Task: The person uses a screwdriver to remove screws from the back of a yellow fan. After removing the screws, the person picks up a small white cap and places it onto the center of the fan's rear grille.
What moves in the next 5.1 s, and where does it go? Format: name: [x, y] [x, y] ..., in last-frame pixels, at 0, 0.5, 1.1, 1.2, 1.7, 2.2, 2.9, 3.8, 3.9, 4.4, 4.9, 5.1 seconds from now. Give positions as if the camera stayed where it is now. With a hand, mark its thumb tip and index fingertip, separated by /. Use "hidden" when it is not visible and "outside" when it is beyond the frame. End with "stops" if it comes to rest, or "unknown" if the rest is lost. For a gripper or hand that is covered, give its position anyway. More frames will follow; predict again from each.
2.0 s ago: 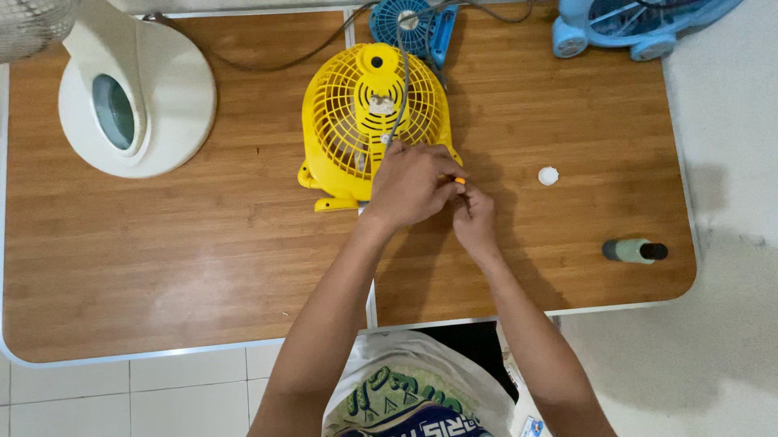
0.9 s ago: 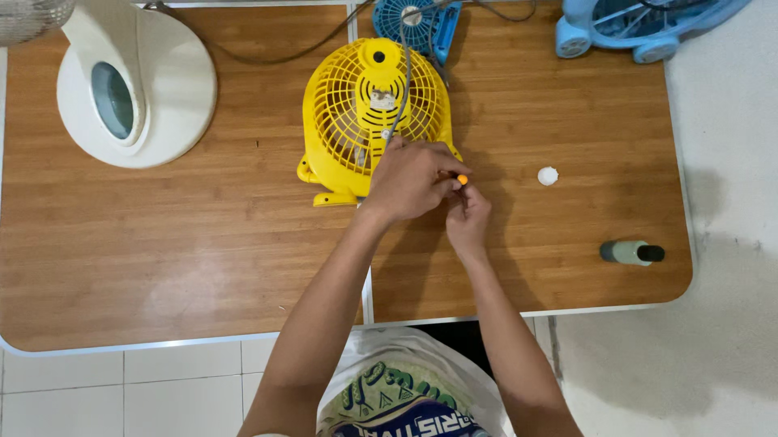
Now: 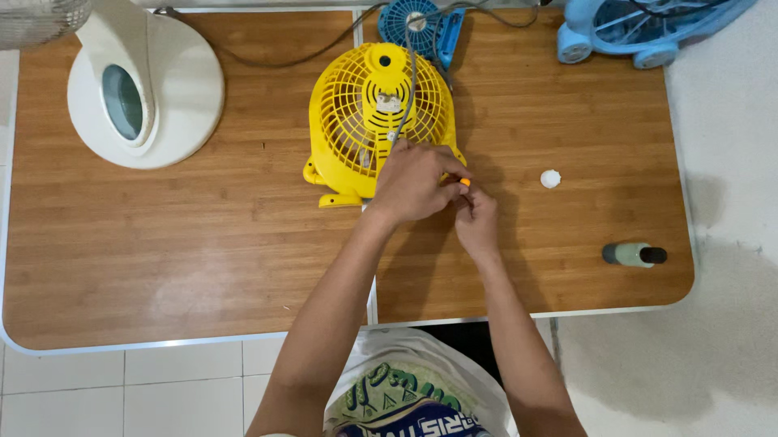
orange and black screwdriver: [463, 182] [460, 180] [372, 132] [343, 134] [235, 160] [232, 164] [223, 165] [214, 158] [213, 157] [232, 159] [201, 173] [201, 176]
left hand: [461, 192]/[465, 181] [455, 200]/[459, 183] [361, 128]/[361, 119] [336, 131]/[335, 117] [240, 158]/[242, 147] [229, 164]/[231, 155] [218, 166]/[221, 155] [205, 161]/[211, 148] [203, 159]/[211, 145] [222, 160]/[234, 148] [192, 174]/[198, 163] [194, 178]/[199, 168]
right hand: [460, 197]/[449, 183] [457, 194]/[447, 187] [420, 157]/[415, 142] [392, 153]/[385, 141] [277, 163]/[278, 157] [270, 155]/[267, 150] [274, 138]/[270, 138] [284, 158]/[286, 153] [277, 162]/[269, 156] [284, 195]/[276, 177] [276, 182]/[271, 172] [282, 182]/[278, 173]

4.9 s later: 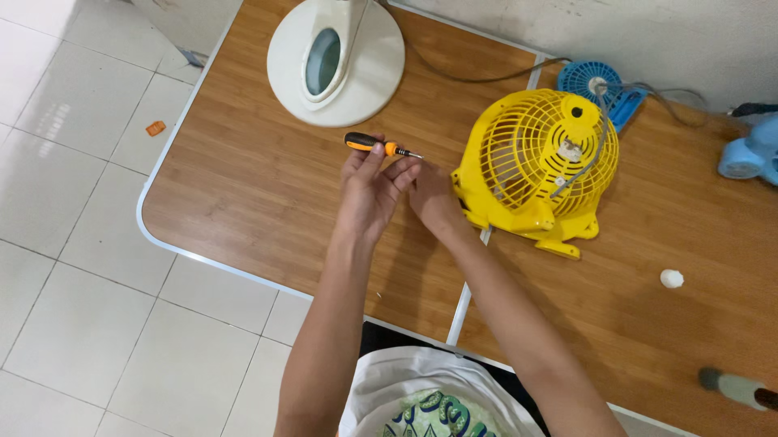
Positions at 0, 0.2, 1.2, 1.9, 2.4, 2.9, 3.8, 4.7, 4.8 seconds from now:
orange and black screwdriver: [382, 147] [377, 149] [389, 145] [567, 158] [641, 175] [632, 177] [630, 174] [635, 178] [640, 191]
left hand: [377, 146]/[382, 138] [372, 149]/[377, 142] [385, 143]/[389, 135] [576, 163]/[567, 137] [642, 189]/[648, 138] [634, 189]/[636, 142] [635, 186]/[636, 141] [639, 193]/[639, 148] [640, 204]/[648, 159]
right hand: [412, 179]/[410, 168] [417, 180]/[416, 171] [421, 172]/[410, 172] [638, 209]/[633, 196] [659, 234]/[645, 229] [615, 232]/[610, 223] [602, 234]/[604, 224] [602, 236]/[599, 226] [596, 234]/[598, 232]

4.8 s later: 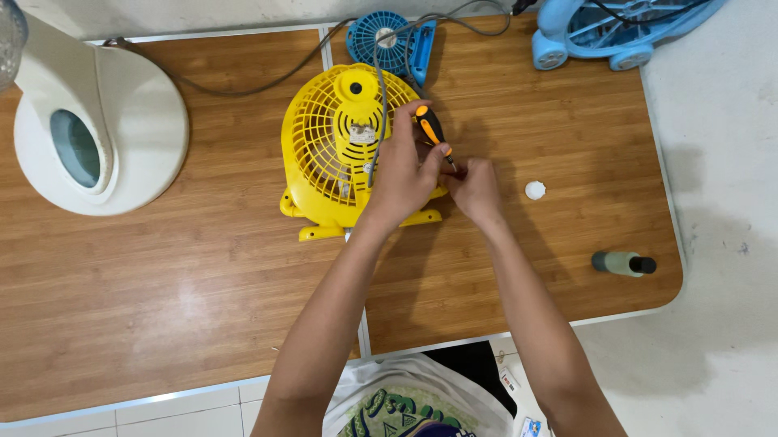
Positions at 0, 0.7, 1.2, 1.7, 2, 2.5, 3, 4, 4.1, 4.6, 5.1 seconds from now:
orange and black screwdriver: [435, 136] [452, 152] [454, 156] [455, 162] [455, 162] [458, 160] [451, 159] [455, 145] stops
left hand: [443, 147]/[425, 102] [446, 168]/[443, 144] [442, 169]/[447, 145] [438, 172]/[445, 153] [438, 172]/[443, 153] [444, 171]/[444, 157] [439, 159]/[443, 143] [453, 163]/[463, 136] [459, 161]/[461, 139] [451, 153]/[456, 140] [463, 158]/[450, 142]
right hand: [445, 178]/[447, 174] [445, 178]/[443, 172] [446, 179]/[445, 174] [448, 179]/[446, 173] [447, 179]/[446, 172] [450, 182]/[442, 154] [448, 169]/[440, 158] [450, 169]/[444, 156] [446, 167]/[444, 156] [445, 170]/[440, 154] [444, 165]/[448, 158]

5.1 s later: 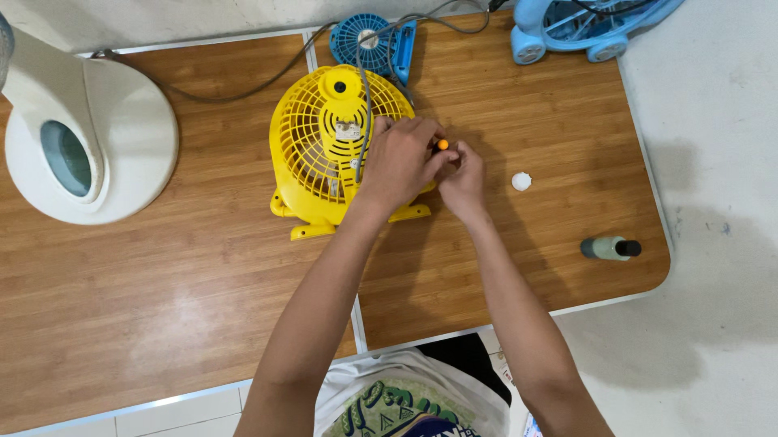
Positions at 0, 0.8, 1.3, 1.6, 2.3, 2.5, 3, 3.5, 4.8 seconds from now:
left hand: [453, 156]/[439, 141] [450, 159]/[453, 144] [440, 153]/[441, 144] [436, 156]/[449, 142] [442, 155]/[451, 145] [443, 154]/[453, 143] [450, 156]/[436, 149] [447, 159]/[437, 152] [448, 165]/[445, 143]
right hand: [436, 164]/[439, 158] [438, 161]/[437, 151] [439, 169]/[434, 147] [440, 166]/[432, 155] [436, 169]/[430, 156] [438, 166]/[431, 154] [441, 168]/[439, 155] [443, 174]/[436, 161] [438, 175]/[435, 178]

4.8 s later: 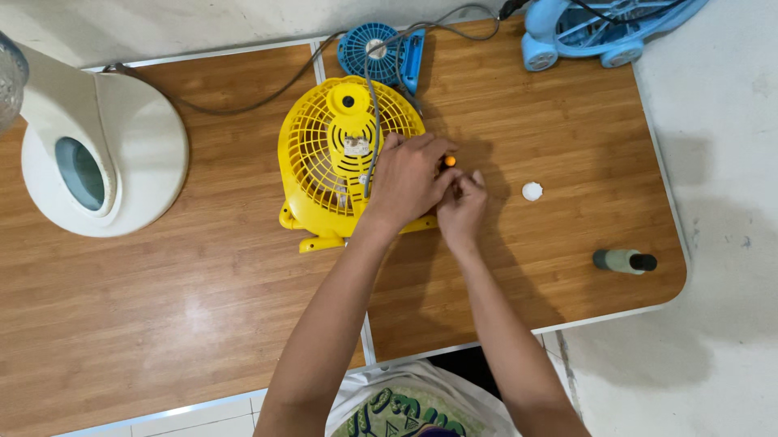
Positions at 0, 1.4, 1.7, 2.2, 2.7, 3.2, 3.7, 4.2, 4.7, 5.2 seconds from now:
right hand: [446, 181]/[443, 184] [452, 179]/[444, 174] [457, 182]/[442, 173] [452, 173]/[448, 180] [455, 181]/[441, 172] [442, 169]/[436, 167] [451, 182]/[443, 171] [454, 178]/[444, 181] [446, 178]/[440, 166] [465, 182]/[447, 172]

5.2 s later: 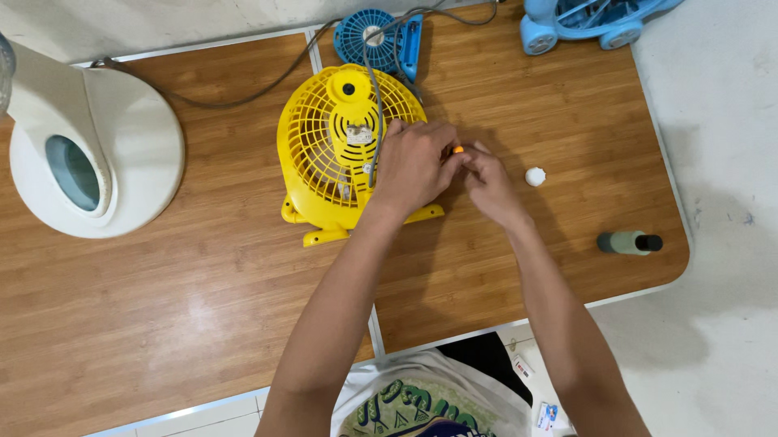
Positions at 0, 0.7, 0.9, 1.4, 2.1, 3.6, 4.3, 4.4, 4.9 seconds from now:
orange and black screwdriver: [457, 151] [457, 151] [455, 148] [455, 148] [453, 149] [451, 152] [452, 147] [452, 146] [401, 149]
left hand: [464, 160]/[449, 153] [461, 161]/[455, 151] [464, 158]/[453, 142] [461, 155]/[450, 146] [455, 154]/[450, 147] [458, 161]/[448, 156] [456, 166]/[450, 147] [451, 166]/[454, 144] [403, 145]/[398, 125]
right hand: [467, 172]/[449, 162] [454, 159]/[441, 166] [452, 173]/[445, 165] [457, 169]/[446, 161] [454, 172]/[445, 156] [458, 175]/[446, 174] [451, 167]/[446, 160] [450, 167]/[448, 162] [438, 170]/[436, 140]

